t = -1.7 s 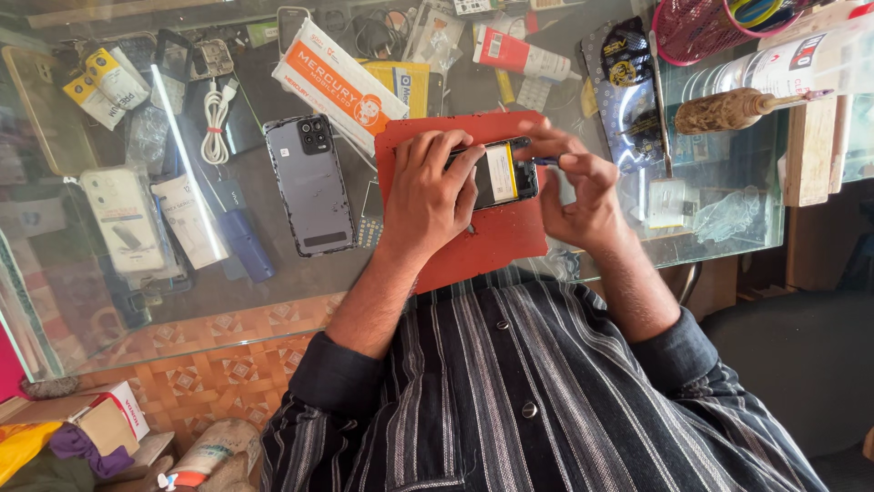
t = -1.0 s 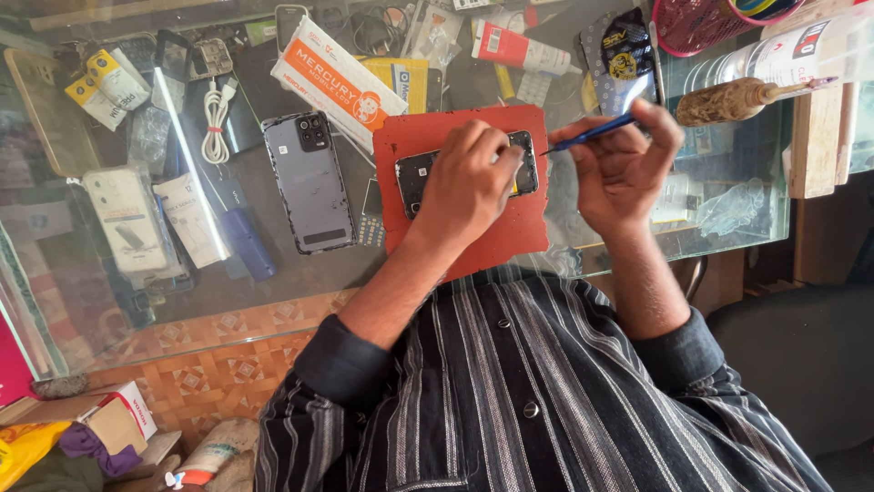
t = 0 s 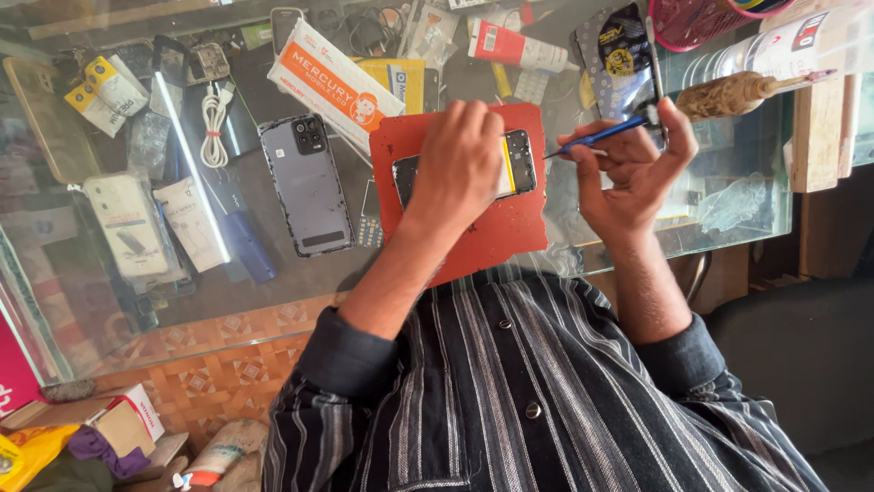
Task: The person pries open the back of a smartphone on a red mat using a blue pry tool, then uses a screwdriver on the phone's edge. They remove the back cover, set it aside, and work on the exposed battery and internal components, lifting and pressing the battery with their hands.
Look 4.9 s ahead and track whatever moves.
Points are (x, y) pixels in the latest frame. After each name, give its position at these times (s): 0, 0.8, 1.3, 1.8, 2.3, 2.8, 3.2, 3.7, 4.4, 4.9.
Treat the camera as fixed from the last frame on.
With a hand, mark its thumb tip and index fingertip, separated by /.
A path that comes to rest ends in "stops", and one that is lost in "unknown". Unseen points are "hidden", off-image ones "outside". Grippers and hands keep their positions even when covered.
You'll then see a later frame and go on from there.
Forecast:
opened black smartphone with exposed battery: (464, 172) (456, 174) (460, 200) (466, 229) (466, 238) (458, 234) (462, 234) (476, 240) (484, 223) (484, 223)
thin blue precision screwdriver: (601, 135) (535, 139) (542, 170) (533, 210) (520, 229) (513, 219) (534, 214) (573, 207) (558, 205) (546, 198)
left hand: (493, 146)/(496, 132) (467, 177)/(464, 144) (473, 203)/(470, 170) (480, 236)/(479, 208) (478, 244)/(478, 217) (469, 243)/(467, 217) (475, 238)/(472, 215) (494, 240)/(490, 238) (351, 257)/(348, 243) (485, 244)/(473, 216)
right hand: (580, 146)/(655, 111) (520, 149)/(560, 118) (525, 178)/(566, 154) (515, 210)/(543, 195) (513, 230)/(527, 218) (508, 217)/(524, 199) (522, 214)/(552, 195) (549, 218)/(604, 189) (539, 204)/(571, 189) (543, 197)/(560, 188)

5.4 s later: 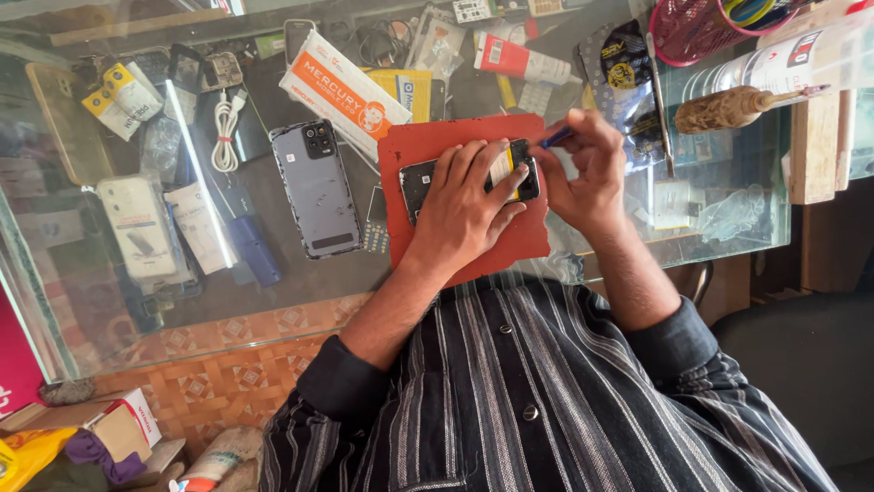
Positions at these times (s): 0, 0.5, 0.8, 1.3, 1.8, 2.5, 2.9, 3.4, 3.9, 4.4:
opened black smartphone with exposed battery: (468, 182) (470, 177) (472, 178) (472, 175) (480, 163) (468, 149) (468, 149) (468, 149) (468, 149) (477, 131)
thin blue precision screwdriver: (553, 139) (554, 138) (593, 128) (700, 129) (610, 148) (555, 125) (555, 117) stops
thick blue electric tool with metal rod: (253, 249) (253, 249) (253, 249) (253, 249) (253, 249) (253, 249) (269, 232) (253, 398) (455, 230) (600, 206)
left hand: (520, 209)/(522, 168) (523, 204)/(523, 165) (528, 201)/(526, 166) (521, 151)/(521, 157) (521, 192)/(511, 132) (331, 342)/(338, 336) (290, 229)/(234, 229) (214, 386)/(230, 365) (413, 247)/(457, 231) (532, 169)/(532, 116)
right hand: (533, 144)/(572, 100) (536, 144)/(579, 98) (574, 134)/(628, 97) (680, 131)/(776, 89) (613, 162)/(609, 130) (549, 133)/(549, 100) (579, 124)/(587, 93) (555, 101)/(559, 78) (469, 204)/(436, 152) (581, 180)/(603, 139)

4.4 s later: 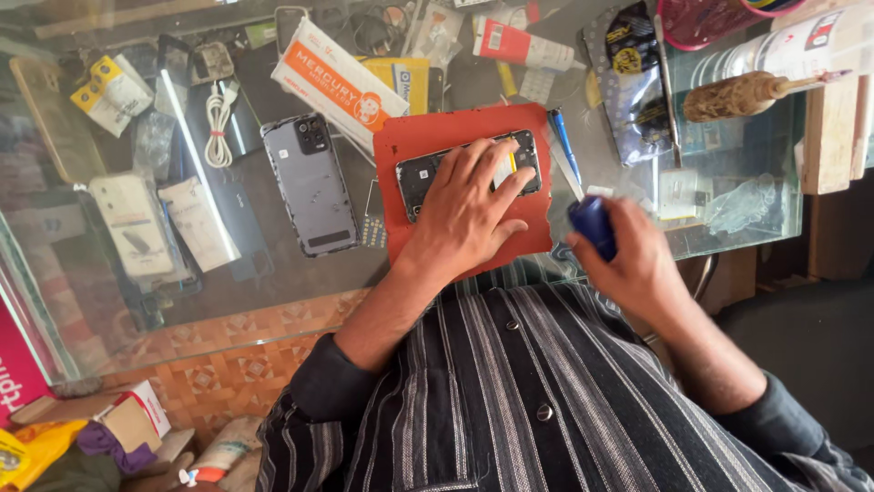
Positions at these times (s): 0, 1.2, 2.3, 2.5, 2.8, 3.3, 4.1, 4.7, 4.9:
opened black smartphone with exposed battery: (467, 175) (429, 198) (420, 206) (421, 205) (421, 203) (421, 208) stops
thick blue electric tool with metal rod: (594, 230) (536, 270) (524, 276) (523, 273) (523, 269) (532, 287) (517, 268) (512, 263) (511, 261)
left hand: (524, 223)/(524, 172) (476, 216)/(469, 180) (467, 225)/(464, 186) (468, 225)/(465, 186) (469, 220)/(467, 183) (469, 227)/(467, 190) (465, 232)/(460, 194) (460, 226)/(459, 183) (461, 225)/(459, 182)
right hand: (575, 235)/(599, 192) (521, 280)/(548, 221) (508, 285)/(535, 228) (509, 284)/(536, 227) (508, 280)/(535, 223) (517, 296)/(544, 239) (503, 278)/(527, 219) (496, 275)/(521, 216) (497, 275)/(520, 215)

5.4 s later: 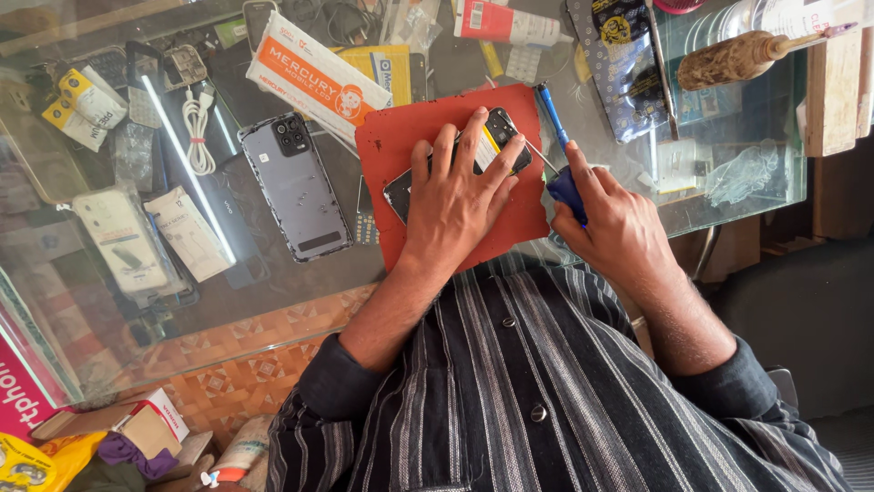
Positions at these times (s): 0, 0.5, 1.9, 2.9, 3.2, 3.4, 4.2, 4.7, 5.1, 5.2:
opened black smartphone with exposed battery: (457, 167) (446, 174) (444, 184) (448, 206) (443, 209) (443, 210) (450, 224) stops
thick blue electric tool with metal rod: (571, 194) (580, 201) (558, 214) (591, 214) (579, 218) (573, 222) (564, 202) (600, 241) (592, 239) (591, 239)
left hand: (509, 179)/(517, 135) (498, 200)/(497, 160) (492, 207)/(494, 169) (498, 234)/(488, 160) (495, 237)/(481, 163) (493, 236)/(483, 164) (503, 255)/(497, 179) (502, 249)/(496, 174) (495, 252)/(492, 184) (493, 252)/(493, 185)
right hand: (560, 209)/(574, 142) (567, 218)/(574, 150) (551, 227)/(568, 164) (585, 227)/(586, 178) (575, 229)/(581, 183) (569, 232)/(580, 187) (555, 213)/(580, 165) (598, 257)/(595, 203) (592, 258)/(588, 203) (591, 256)/(586, 203)

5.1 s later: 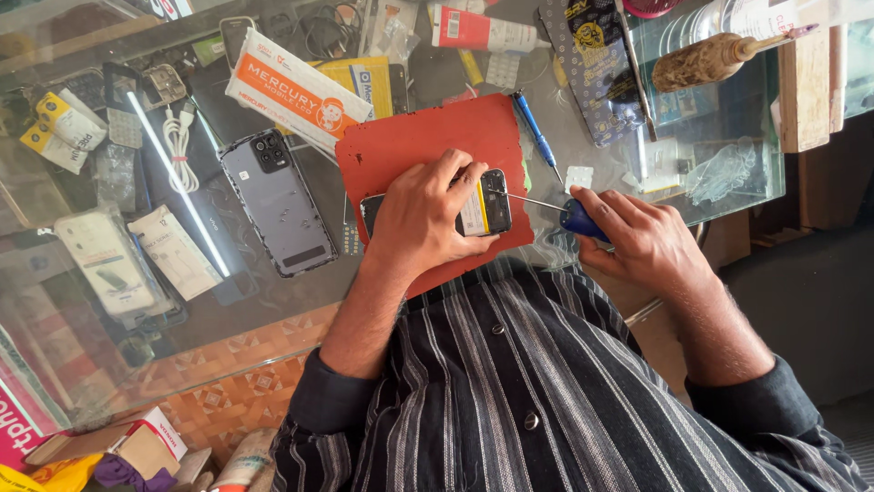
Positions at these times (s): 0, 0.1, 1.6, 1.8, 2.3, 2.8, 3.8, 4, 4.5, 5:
opened black smartphone with exposed battery: (436, 210) (436, 211) (428, 219) (429, 227) (428, 226) (429, 230) stops
left hand: (487, 239)/(481, 169) (486, 239)/(482, 170) (478, 247)/(471, 180) (482, 258)/(476, 190) (478, 255)/(472, 186) (480, 258)/(475, 191) stops

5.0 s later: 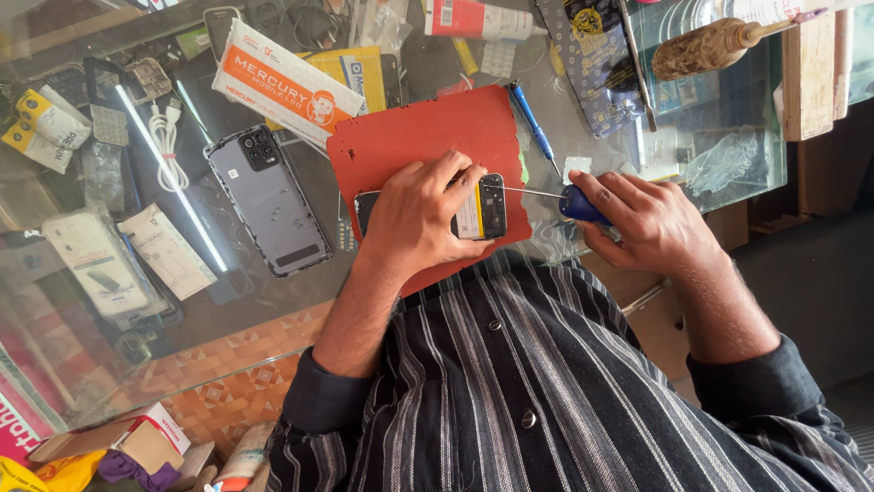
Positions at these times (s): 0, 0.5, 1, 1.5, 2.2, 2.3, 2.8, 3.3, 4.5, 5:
opened black smartphone with exposed battery: (432, 213) (431, 215) (432, 218) (433, 221) (433, 225) (433, 226) (433, 231) (433, 233) (419, 221) (421, 215)
thin blue precision screwdriver: (535, 128) (535, 128) (535, 128) (535, 128) (535, 128) (535, 128) (535, 128) (535, 128) (538, 121) (540, 146)
thick blue electric tool with metal rod: (583, 206) (584, 209) (590, 211) (584, 213) (585, 221) (584, 222) (585, 227) (594, 220) (639, 178) (639, 178)
left hand: (486, 243)/(477, 171) (482, 244)/(478, 173) (484, 246)/(478, 178) (488, 251)/(481, 180) (484, 255)/(477, 185) (486, 255)/(479, 184) (485, 258)/(480, 190) (487, 262)/(478, 192) (420, 265)/(385, 217) (419, 253)/(404, 216)
right hand: (585, 222)/(575, 171) (585, 223)/(575, 174) (591, 226)/(578, 173) (588, 227)/(577, 176) (585, 232)/(575, 184) (584, 233)/(573, 183) (583, 235)/(573, 183) (586, 228)/(583, 174) (538, 163)/(540, 146) (519, 178)/(562, 156)

